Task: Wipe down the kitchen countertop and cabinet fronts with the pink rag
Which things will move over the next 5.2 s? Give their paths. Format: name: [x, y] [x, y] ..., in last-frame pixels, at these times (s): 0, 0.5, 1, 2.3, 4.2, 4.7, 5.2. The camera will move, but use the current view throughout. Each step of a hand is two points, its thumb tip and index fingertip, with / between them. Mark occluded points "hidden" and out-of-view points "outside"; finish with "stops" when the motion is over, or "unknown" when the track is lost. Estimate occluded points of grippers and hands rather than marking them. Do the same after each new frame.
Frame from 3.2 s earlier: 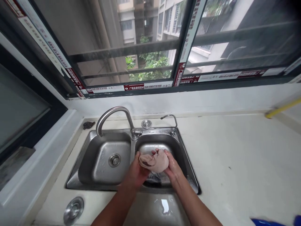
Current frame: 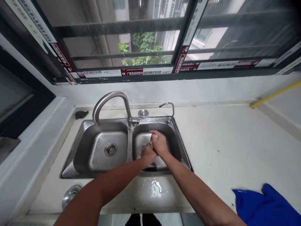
pink rag: [152, 141] [159, 143] [178, 156] hidden hidden hidden hidden
left hand: [160, 152]/[157, 149] [161, 156]/[158, 150] [172, 165]/[171, 154] unknown
right hand: [153, 136]/[148, 133] [163, 139]/[160, 135] [188, 154]/[179, 151] unknown

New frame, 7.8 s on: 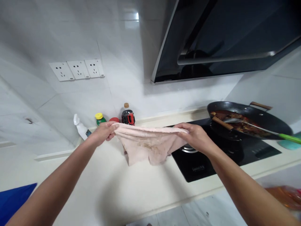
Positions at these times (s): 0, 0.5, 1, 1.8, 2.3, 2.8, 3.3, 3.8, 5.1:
pink rag: [150, 143] [146, 154] [147, 158] [111, 173] [152, 154] [171, 195] [93, 208] [133, 208] [247, 177]
left hand: [121, 126]/[120, 128] [116, 122]/[114, 126] [124, 166]/[125, 166] [99, 183]/[96, 172] [102, 181]/[101, 175] [103, 182]/[102, 176] [71, 223]/[72, 205] outside/[119, 209] [174, 192]/[177, 178]
right hand: [176, 133]/[174, 132] [176, 125]/[175, 125] [174, 172]/[169, 167] [102, 168]/[104, 158] [151, 149]/[151, 143] [166, 189]/[170, 176] [79, 208]/[85, 187] outside/[123, 207] [247, 169]/[251, 165]

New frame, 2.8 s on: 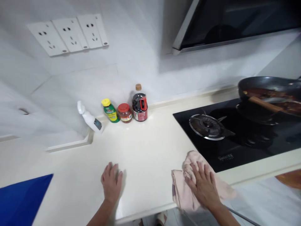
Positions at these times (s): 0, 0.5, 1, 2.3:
pink rag: [194, 183] [111, 197] [154, 197] [282, 163]
left hand: [118, 173]/[117, 166] [92, 217]/[90, 199] [134, 215]/[140, 200] [198, 181]/[202, 167]
right hand: [187, 177]/[191, 164] [97, 199]/[100, 178] [152, 218]/[143, 197] [285, 155]/[289, 151]

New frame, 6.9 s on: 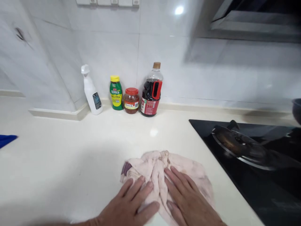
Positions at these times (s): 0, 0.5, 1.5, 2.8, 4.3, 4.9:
pink rag: [162, 179] [172, 220] hidden [122, 171] outside hidden
left hand: outside/[156, 207] outside [73, 220]/[76, 207] [67, 217]/[73, 191] outside unknown
right hand: [168, 204]/[160, 179] outside/[174, 199] unknown

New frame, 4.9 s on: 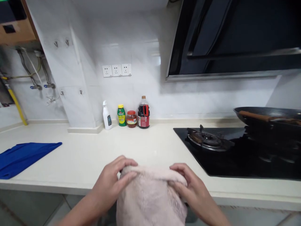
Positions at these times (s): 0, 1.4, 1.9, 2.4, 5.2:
pink rag: [151, 196] [151, 145] [84, 157] [146, 160] [176, 193]
left hand: [135, 172]/[137, 169] [159, 144]/[154, 139] [91, 154]/[86, 149] [159, 163]/[151, 152] [181, 200]/[179, 184]

